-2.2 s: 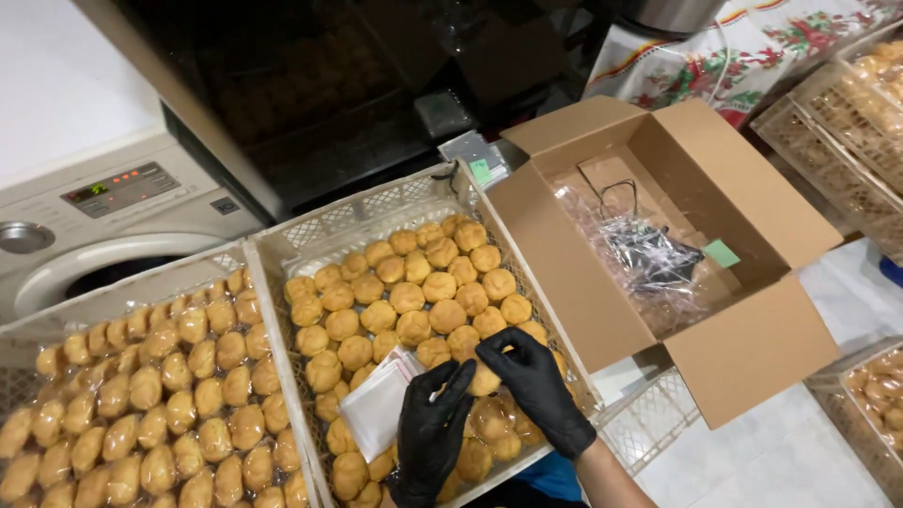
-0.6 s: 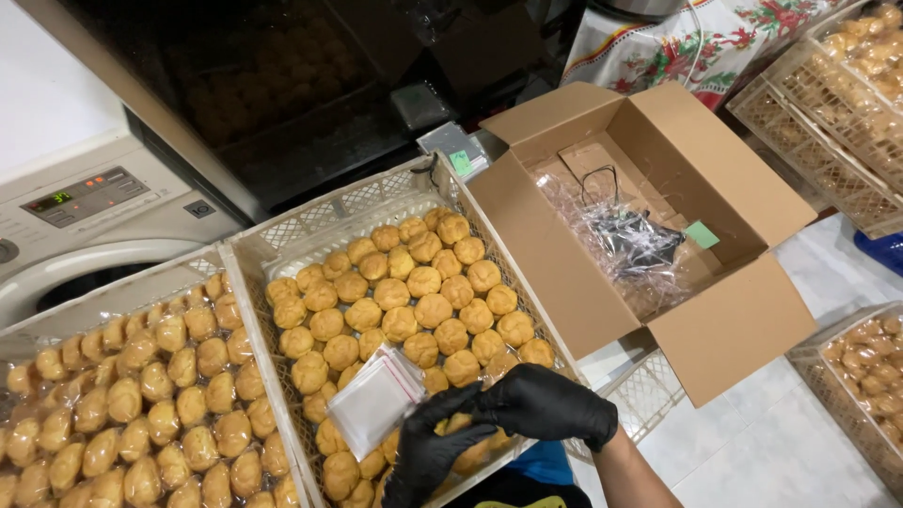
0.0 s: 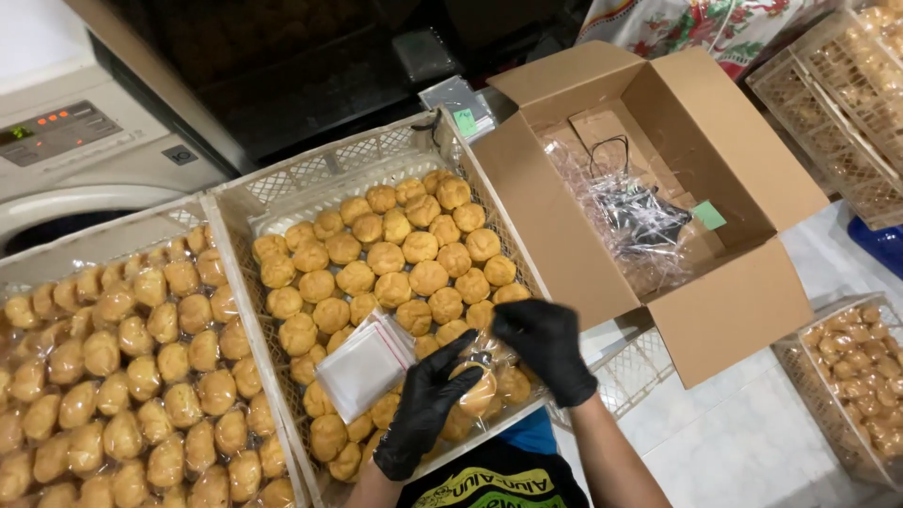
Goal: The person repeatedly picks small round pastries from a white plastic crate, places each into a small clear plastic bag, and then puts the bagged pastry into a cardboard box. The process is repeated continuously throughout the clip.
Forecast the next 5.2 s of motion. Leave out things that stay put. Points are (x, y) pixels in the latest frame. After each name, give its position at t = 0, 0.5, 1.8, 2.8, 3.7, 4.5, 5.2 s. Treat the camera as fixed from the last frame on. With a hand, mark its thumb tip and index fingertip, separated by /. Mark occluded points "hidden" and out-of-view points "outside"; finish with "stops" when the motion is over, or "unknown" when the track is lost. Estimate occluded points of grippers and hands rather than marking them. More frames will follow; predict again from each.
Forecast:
round golden pastry: (476, 388) (459, 376) (446, 372) (474, 373) (445, 308) stops
stack of clear plastic bags: (364, 365) (364, 365) (364, 365) (364, 365) (364, 365) (364, 365) (387, 357)
small clear plastic bag: (480, 380) (463, 371) (451, 369) (475, 377) (447, 308) stops
left hand: (482, 373)/(475, 333) (455, 351)/(452, 319) (433, 348)/(448, 330) (454, 366)/(454, 346) (523, 372)/(520, 367) (487, 355)/(482, 350) (376, 328)/(367, 319)
right hand: (490, 322)/(491, 328) (658, 198)/(649, 180) (666, 172)/(670, 168) (487, 353)/(475, 343) (518, 317)/(496, 308) (491, 366)/(492, 342) (679, 160)/(687, 148)

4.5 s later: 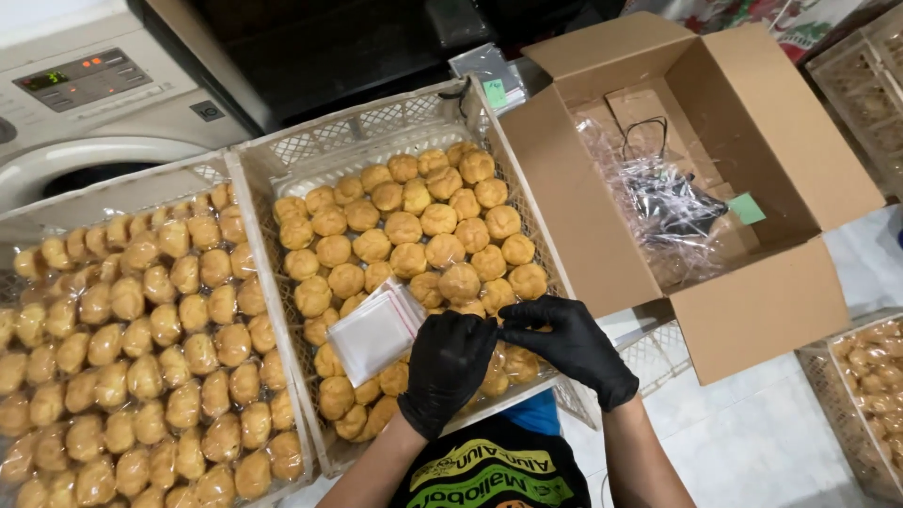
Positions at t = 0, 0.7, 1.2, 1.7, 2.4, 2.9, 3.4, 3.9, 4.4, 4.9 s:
round golden pastry: (432, 161) (432, 161) (432, 161) (422, 153) (406, 141) (423, 284) (464, 305) (462, 301) (442, 313) (453, 337)
stack of clear plastic bags: (375, 330) (395, 324) (394, 323) (387, 318) (386, 321) (381, 323) (364, 325) stops
small clear plastic bag: hidden hidden hidden hidden hidden (386, 294) (447, 318) (445, 318) (444, 322) (454, 343)
left hand: (494, 330)/(489, 325) (384, 295)/(377, 285) (381, 309)/(371, 298) (356, 300)/(353, 294) (349, 293)/(350, 279) (347, 298)/(335, 286) (424, 337)/(441, 313) (429, 335)/(415, 309) (433, 340)/(413, 306) (452, 361)/(436, 326)
right hand: (498, 341)/(500, 317) (718, 140)/(728, 128) (493, 267)/(489, 257) (402, 166)/(405, 162) (384, 166)/(400, 132) (398, 311)/(402, 277) (465, 294)/(470, 296) (462, 301)/(472, 294) (456, 341)/(449, 304) (468, 356)/(455, 328)

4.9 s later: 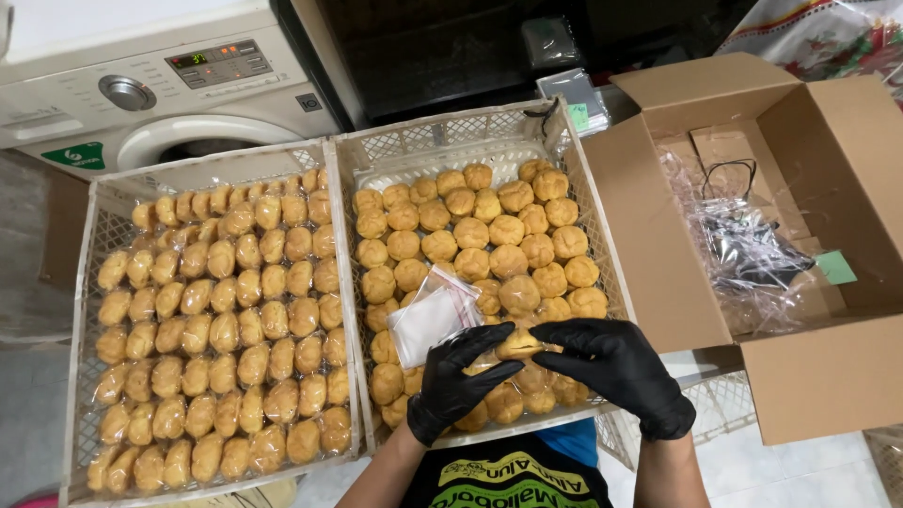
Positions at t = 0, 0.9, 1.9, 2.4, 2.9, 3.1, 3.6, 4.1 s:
round golden pastry: (518, 343) (518, 348) (515, 346) (527, 347) (539, 398) (597, 370) (589, 307) (589, 307)
round golden pastry: (550, 185) (550, 185) (550, 185) (550, 185) (550, 185) (550, 185) (543, 184) (531, 176)
stack of clear plastic bags: (430, 317) (430, 317) (430, 317) (430, 317) (430, 317) (430, 317) (451, 320) (457, 319)
small clear plastic bag: (511, 351) (519, 353) (520, 345) (529, 349) (541, 401) (584, 366) (589, 307) (589, 307)
left hand: (520, 364)/(511, 328) (543, 355)/(537, 309) (522, 328)/(523, 297) (519, 316)/(523, 302) (544, 381)/(528, 362) (505, 332)/(493, 288) (427, 300)/(419, 288) (433, 304)/(432, 288)
right hand: (538, 363)/(529, 333) (541, 347)/(529, 329) (793, 188)/(819, 173) (544, 356)/(556, 331) (570, 367)/(557, 373) (580, 365)/(580, 376) (534, 199)/(541, 179) (518, 184)/(522, 164)

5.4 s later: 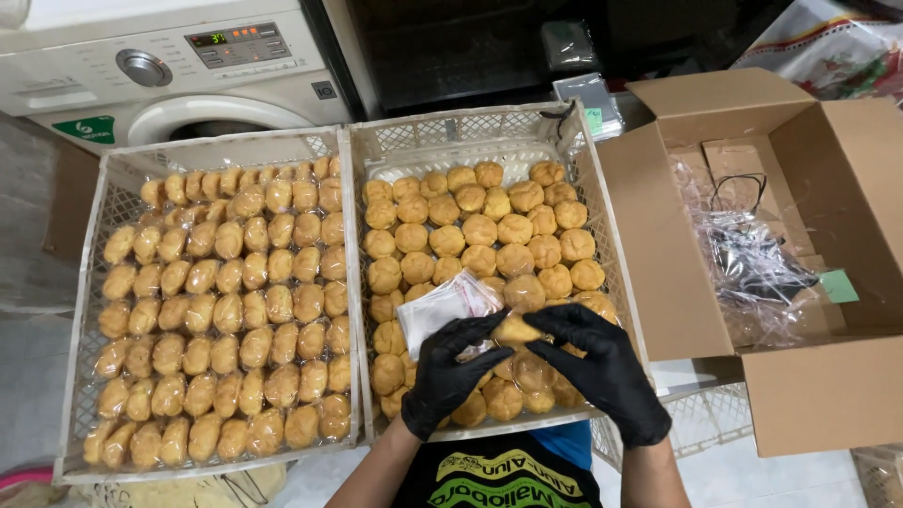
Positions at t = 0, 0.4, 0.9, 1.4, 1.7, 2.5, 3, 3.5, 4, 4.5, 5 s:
round golden pastry: (515, 330) (509, 347) (514, 362) (519, 367) (523, 369) (524, 374) (516, 358) (513, 353) (527, 376) (602, 364) (613, 364)
stack of clear plastic bags: (442, 313) (442, 313) (442, 313) (442, 313) (442, 313) (442, 313) (442, 313) (442, 313) (442, 313) (462, 313) (461, 310)
small clear plastic bag: (511, 343) (512, 356) (514, 365) (518, 370) (520, 371) (523, 372) (520, 357) (518, 353) (527, 378) (605, 369) (613, 364)
left hand: (507, 348)/(499, 314) (522, 362)/(516, 326) (532, 375)/(529, 336) (548, 385)/(537, 341) (542, 387)/(538, 338) (534, 355)/(533, 320) (523, 343)/(525, 307) (502, 321)/(514, 300) (509, 337)/(506, 321) (457, 313)/(447, 280) (431, 298)/(430, 278)
right hand: (535, 346)/(531, 318) (538, 354)/(522, 333) (537, 367)/(522, 347) (540, 374)/(534, 357) (547, 369)/(534, 348) (530, 332)/(538, 318) (743, 244)/(741, 227) (569, 346)/(567, 335) (547, 347)/(539, 336) (606, 343)/(585, 336) (539, 185)/(542, 177)

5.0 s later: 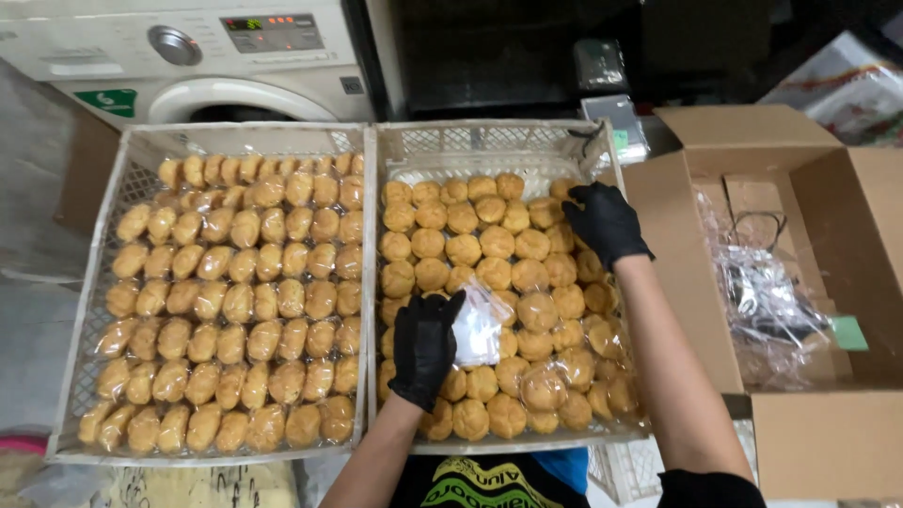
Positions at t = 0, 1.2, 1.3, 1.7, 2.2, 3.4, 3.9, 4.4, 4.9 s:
round golden pastry: (564, 190) (571, 330) (564, 336) (548, 347) (544, 357) (533, 422) (539, 395) (531, 383) (536, 376)
stack of clear plastic bags: (476, 326) (453, 328) stops
small clear plastic bag: hidden (558, 346) (558, 350) (548, 359) (548, 368) (534, 412) (542, 391) (535, 380) (538, 369)
left hand: (446, 311)/(447, 291) (536, 361)/(542, 342) (539, 363)/(542, 337) (540, 371)/(532, 341) (541, 381)/(536, 341) (555, 404)/(561, 360) (551, 374)/(553, 329) (517, 355)/(542, 342) (523, 349)/(527, 334)
right hand: (562, 207)/(566, 198) (563, 329)/(589, 320) (575, 333)/(593, 330) (563, 366)/(570, 329) (564, 379)/(565, 353) (553, 376)/(562, 353) (732, 345)/(727, 333) (809, 295)/(795, 289) (557, 383)/(573, 357)

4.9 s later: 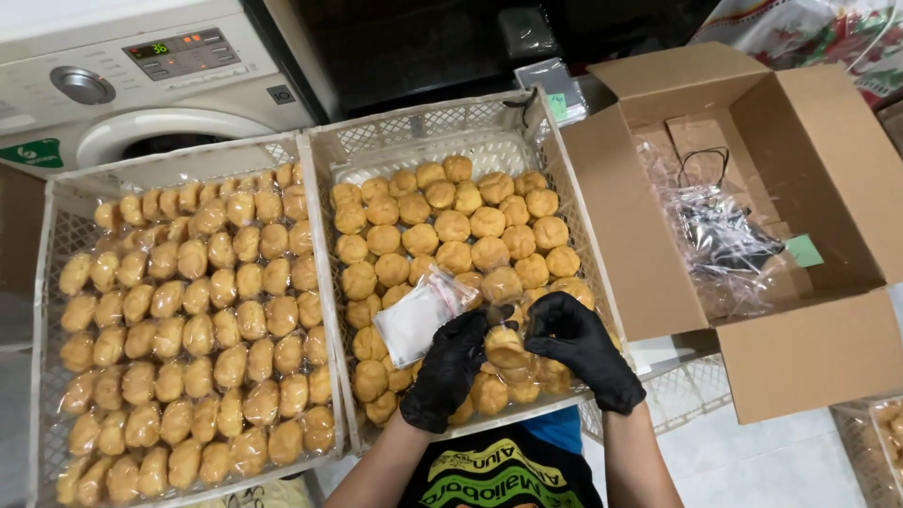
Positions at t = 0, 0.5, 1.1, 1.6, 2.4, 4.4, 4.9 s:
round golden pastry: (506, 347) (524, 409) (573, 360) (573, 360) hidden hidden hidden
round golden pastry: (531, 183) (531, 183) (531, 183) (484, 183) (507, 275) (532, 346) (528, 355)
stack of clear plastic bags: (420, 315) (420, 315) (439, 312) (438, 314) (431, 313) stops
small clear plastic bag: (508, 340) (525, 404) (573, 360) (573, 360) hidden hidden hidden
small clear plastic bag: hidden hidden hidden hidden (441, 275) (540, 353) (539, 363)
left hand: (486, 323)/(489, 308) (518, 393)/(504, 360) (428, 307)/(407, 285) (420, 296)/(425, 275) (426, 302)/(430, 288) unknown
right hand: (520, 349)/(532, 322) (555, 360)/(547, 365) (512, 212)/(515, 205) (472, 204)/(480, 162) (488, 295)/(500, 246) (544, 329)/(542, 315) (541, 352)/(527, 337)

